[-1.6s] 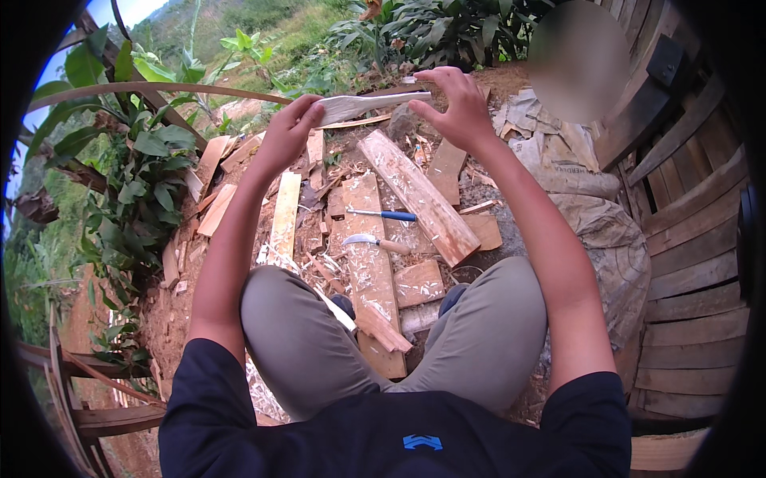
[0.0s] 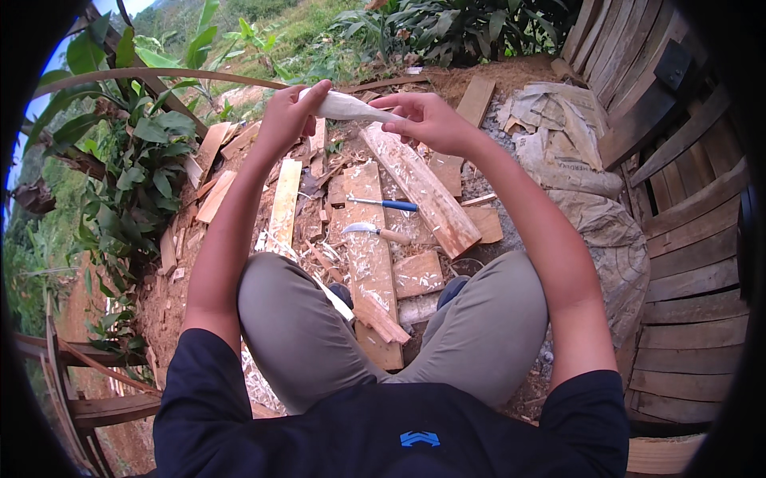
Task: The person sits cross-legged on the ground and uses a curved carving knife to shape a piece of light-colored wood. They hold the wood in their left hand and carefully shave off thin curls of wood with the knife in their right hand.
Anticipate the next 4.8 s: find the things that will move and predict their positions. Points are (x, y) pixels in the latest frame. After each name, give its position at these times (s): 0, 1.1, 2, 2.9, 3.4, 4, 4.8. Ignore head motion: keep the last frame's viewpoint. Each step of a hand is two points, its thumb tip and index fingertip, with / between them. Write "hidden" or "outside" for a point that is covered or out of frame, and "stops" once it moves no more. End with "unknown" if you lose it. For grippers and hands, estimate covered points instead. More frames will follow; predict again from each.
light carved wooden spoon: (353, 109) (351, 255) (356, 251) stops
curved carving knife with wooden handle: (377, 232) (377, 232) (386, 243) (378, 252) (381, 240) (379, 246) (378, 251)
left hand: (327, 84)/(323, 103) (342, 274)/(343, 270) (358, 268)/(354, 280) (361, 263)/(360, 275) (359, 262)/(358, 274) (356, 262)/(354, 280) (353, 259)/(354, 277)
right hand: (385, 127)/(371, 108) (386, 224)/(390, 216) (391, 245)/(401, 247) (383, 254)/(388, 251) stops

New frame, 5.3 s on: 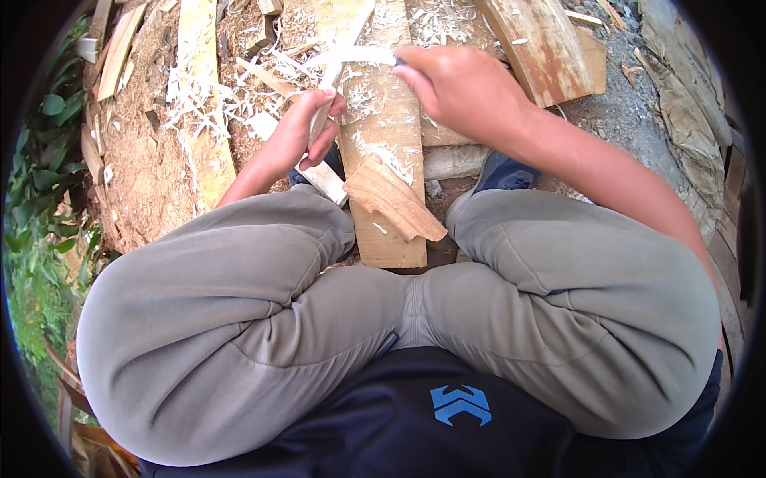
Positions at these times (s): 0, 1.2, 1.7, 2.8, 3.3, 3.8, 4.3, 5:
light carved wooden spoon: (336, 67) (336, 78) (332, 80) (334, 81) (337, 80) (334, 82) stops
curved carving knife with wooden handle: (394, 60) (403, 69) (408, 63) (401, 59) (378, 95) (389, 81) (401, 76) (397, 69)
left hand: (329, 87)/(335, 119) (317, 88)/(331, 130) (310, 88)/(327, 131) (317, 96)/(339, 132) (321, 95)/(343, 129) (314, 97)/(338, 132) stops
right hand: (403, 76)/(413, 71) (414, 81)/(418, 75) (414, 84)/(419, 80) (403, 82)/(408, 83) (398, 97)/(398, 91) (400, 99)/(397, 90) (424, 78)/(421, 74) (401, 93)/(397, 84)

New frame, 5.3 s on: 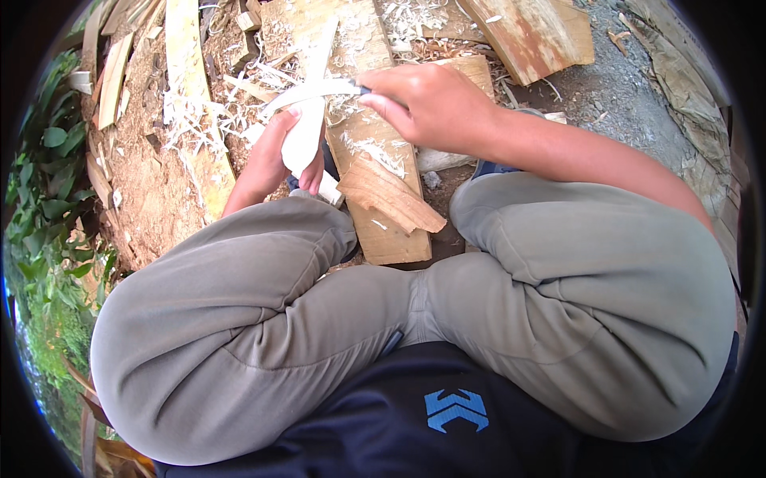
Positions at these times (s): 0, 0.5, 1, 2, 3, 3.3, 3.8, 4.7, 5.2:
light carved wooden spoon: (312, 92) (313, 90) (310, 92) (308, 97) (268, 38) (252, 27) (266, 12) (275, 27) (276, 28)
curved carving knife with wooden handle: (358, 88) (372, 61) (360, 90) (359, 93) outside outside (391, 0) (361, 18) (372, 21)
left hand: (294, 108)/(317, 141) (294, 109)/(315, 145) (295, 108)/(310, 147) (292, 116)/(313, 151) (260, 81)/(264, 66) (222, 61)/(219, 45) (248, 18)/(241, 10) (257, 38)/(253, 16) (255, 35)/(250, 13)
right hand: (379, 81)/(381, 78) (381, 81)/(378, 74) (377, 88)/(375, 85) (385, 74)/(387, 74) (402, 8)/(415, 2) (414, 5)/(424, 7) (398, 12)/(406, 0) (375, 28)/(374, 24) (369, 28)/(370, 24)

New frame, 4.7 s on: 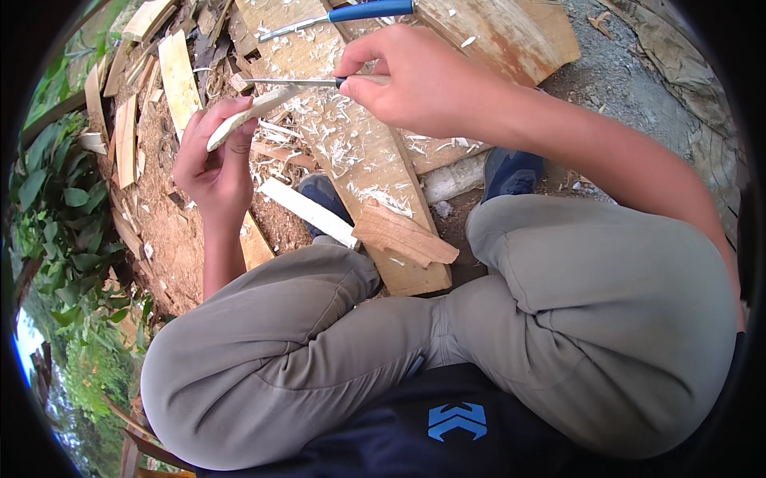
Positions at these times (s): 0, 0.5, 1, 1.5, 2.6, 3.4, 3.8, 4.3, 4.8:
light carved wooden spoon: (260, 106) (261, 106) (266, 114) (275, 116) (251, 113) (246, 113) (241, 117) (246, 115) (251, 116)
curved carving knife with wooden handle: (335, 82) (347, 82) (323, 91) (338, 93) (363, 92) (337, 98) (315, 108) (327, 98) (304, 104)
left hand: (246, 119)/(236, 100) (243, 117)/(233, 96) (251, 129)/(242, 110) (252, 136)/(242, 117) (215, 118)/(198, 104) (208, 119)/(186, 120) (211, 111)/(186, 126) (227, 120)/(190, 126) (240, 122)/(197, 127)
right hand: (349, 92)/(350, 83) (345, 91)/(346, 83) (352, 93)/(347, 82) (361, 98)/(355, 87) (358, 111)/(353, 99) (352, 114)/(351, 102) (347, 107)/(336, 97) (351, 111)/(345, 108) (350, 95)/(340, 103)

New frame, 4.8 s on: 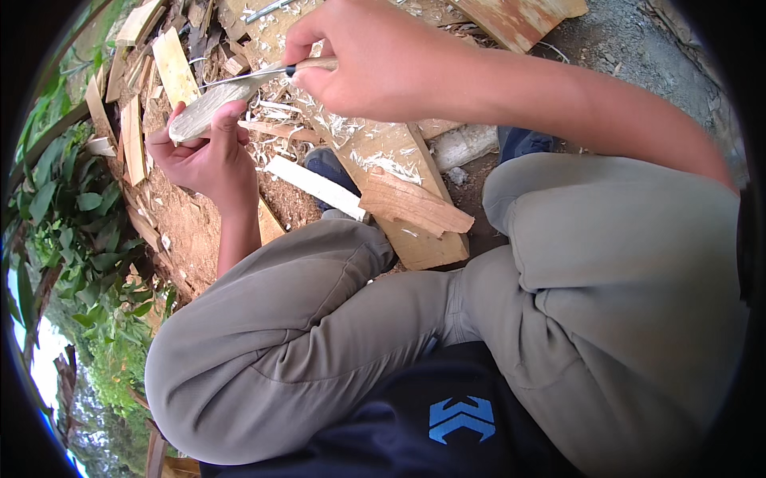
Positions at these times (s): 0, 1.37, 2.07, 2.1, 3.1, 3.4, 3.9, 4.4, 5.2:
light carved wooden spoon: (238, 91) (238, 98) (240, 101) (239, 99) (218, 93) (228, 90) (238, 94) (230, 96) (229, 99)
curved carving knife with wooden handle: (286, 69) (314, 71) (315, 80) (317, 75) (287, 66) (298, 59) (297, 60) (295, 66) (327, 57)
left hand: (227, 98)/(185, 110) (213, 106)/(179, 130) (217, 103)/(180, 132) (216, 106)/(179, 135) (162, 109)/(173, 113) (184, 102)/(187, 107) (204, 108)/(201, 107) (195, 106)/(196, 108) (179, 108)/(186, 115)
right hand: (333, 54)/(326, 64) (336, 85)/(330, 72) (348, 74)/(342, 62) (348, 73)/(341, 61) (322, 68)/(324, 72) (343, 41)/(341, 60) (336, 42)/(330, 58) (336, 52)/(336, 70) (340, 69)/(343, 77)

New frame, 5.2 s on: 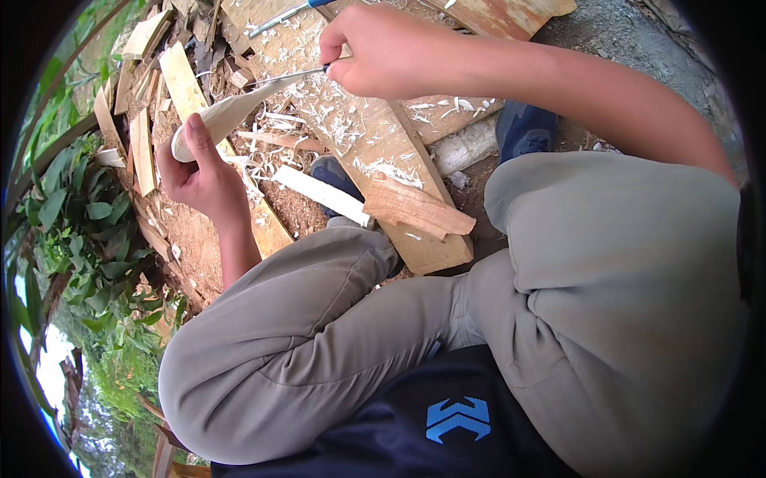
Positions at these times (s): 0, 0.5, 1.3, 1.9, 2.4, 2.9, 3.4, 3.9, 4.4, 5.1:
curved carving knife with wooden handle: (323, 68) (283, 84) (337, 66) (303, 89) (308, 88) (265, 101) (262, 106) (282, 102) (265, 99) (288, 101)
left hand: (188, 120)/(194, 127) (207, 135)/(203, 131) (196, 136)/(195, 139) (184, 124)/(192, 140) (182, 116)/(175, 137) (186, 125)/(175, 141) (191, 123)/(181, 139) (201, 120)/(186, 134) (210, 112)/(190, 126) (206, 111)/(189, 129)
right hand: (336, 79)/(339, 86) (339, 71)/(330, 86) (351, 78)/(340, 74) (342, 83)/(335, 88) (324, 85)/(325, 95) (306, 96)/(304, 106) (318, 99)/(320, 103) (318, 99)/(318, 106) (311, 92)/(320, 91) (326, 109)/(333, 108)

